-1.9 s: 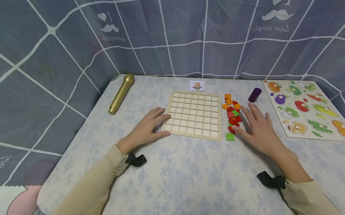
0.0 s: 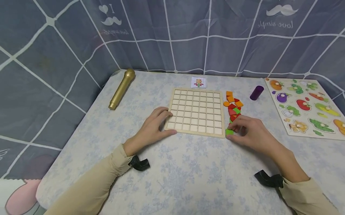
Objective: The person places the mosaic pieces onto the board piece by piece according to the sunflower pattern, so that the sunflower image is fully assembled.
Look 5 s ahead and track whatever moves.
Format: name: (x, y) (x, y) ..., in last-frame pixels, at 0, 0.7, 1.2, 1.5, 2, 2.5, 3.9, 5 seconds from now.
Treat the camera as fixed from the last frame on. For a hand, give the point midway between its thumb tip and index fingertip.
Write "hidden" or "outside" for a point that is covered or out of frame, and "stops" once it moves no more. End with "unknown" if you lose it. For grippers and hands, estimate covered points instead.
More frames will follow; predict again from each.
green square tile: (229, 132) (201, 126) (196, 127) stops
red quarter-circle tile: (232, 112) (232, 112) (232, 112) (232, 112) (232, 112) (231, 111) (205, 120) (203, 121)
right hand: (226, 134) (197, 128) (192, 129) (200, 121) (229, 110) (228, 113) (204, 120) (208, 116)

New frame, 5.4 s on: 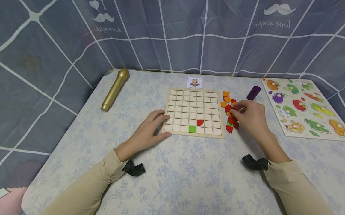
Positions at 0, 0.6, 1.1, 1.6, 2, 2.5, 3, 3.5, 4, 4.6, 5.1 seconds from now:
green square tile: hidden (232, 111) (205, 115) (193, 122) stops
red quarter-circle tile: hidden hidden hidden (230, 120) (230, 120) (230, 120) (229, 118) (208, 116) (185, 120) stops
right hand: (231, 109) (229, 111) (202, 117) (191, 122) (194, 120) (224, 115) (225, 120) (204, 118) (180, 121) (181, 120) (211, 104)

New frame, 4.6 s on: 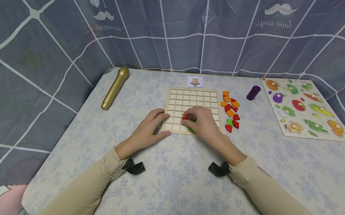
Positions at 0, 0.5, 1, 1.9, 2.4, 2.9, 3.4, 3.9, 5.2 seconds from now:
orange square tile: (230, 113) (230, 112) (230, 111) (205, 108) (196, 109) (192, 109) stops
right hand: (181, 119) (211, 104) (228, 110) (204, 109) (196, 111) (192, 110) (191, 113) (192, 111) (214, 102)

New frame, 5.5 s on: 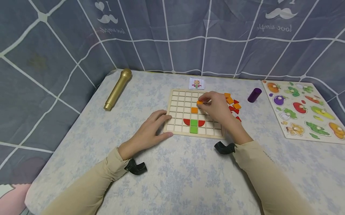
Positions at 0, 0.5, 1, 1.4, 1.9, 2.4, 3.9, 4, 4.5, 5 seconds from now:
red quarter-circle tile: (237, 126) (237, 126) (237, 126) (237, 126) (238, 126) (217, 116) (202, 117) stops
right hand: (198, 103) (193, 105) (213, 107) (229, 118) (235, 127) (213, 117) (203, 119) (203, 119) (219, 113) (230, 124)

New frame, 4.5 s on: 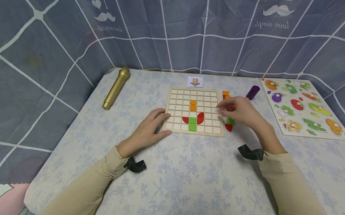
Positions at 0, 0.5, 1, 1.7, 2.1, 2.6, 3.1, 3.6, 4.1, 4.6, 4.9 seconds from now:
green square tile: (230, 121) (230, 121) (222, 115) (194, 115) stops
red quarter-circle tile: (236, 117) (236, 117) (236, 117) (236, 117) (236, 117) (236, 117) (236, 117) (235, 119) (234, 119) (234, 118) (220, 111)
right hand: (217, 111) (229, 122) (220, 116) (193, 116) (193, 116) (220, 105) (237, 117) (232, 120) (231, 121) (231, 120) (219, 111)

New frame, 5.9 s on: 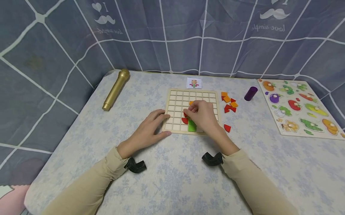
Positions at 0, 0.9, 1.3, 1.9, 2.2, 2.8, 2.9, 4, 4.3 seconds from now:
red triangle tile: (228, 107) (228, 107) (228, 107) (228, 107) (228, 106) (227, 104) (224, 103) (207, 117) (206, 117)
right hand: (185, 112) (183, 115) (197, 105) (227, 105) (226, 106) (226, 105) (223, 104) (205, 118) (204, 118)

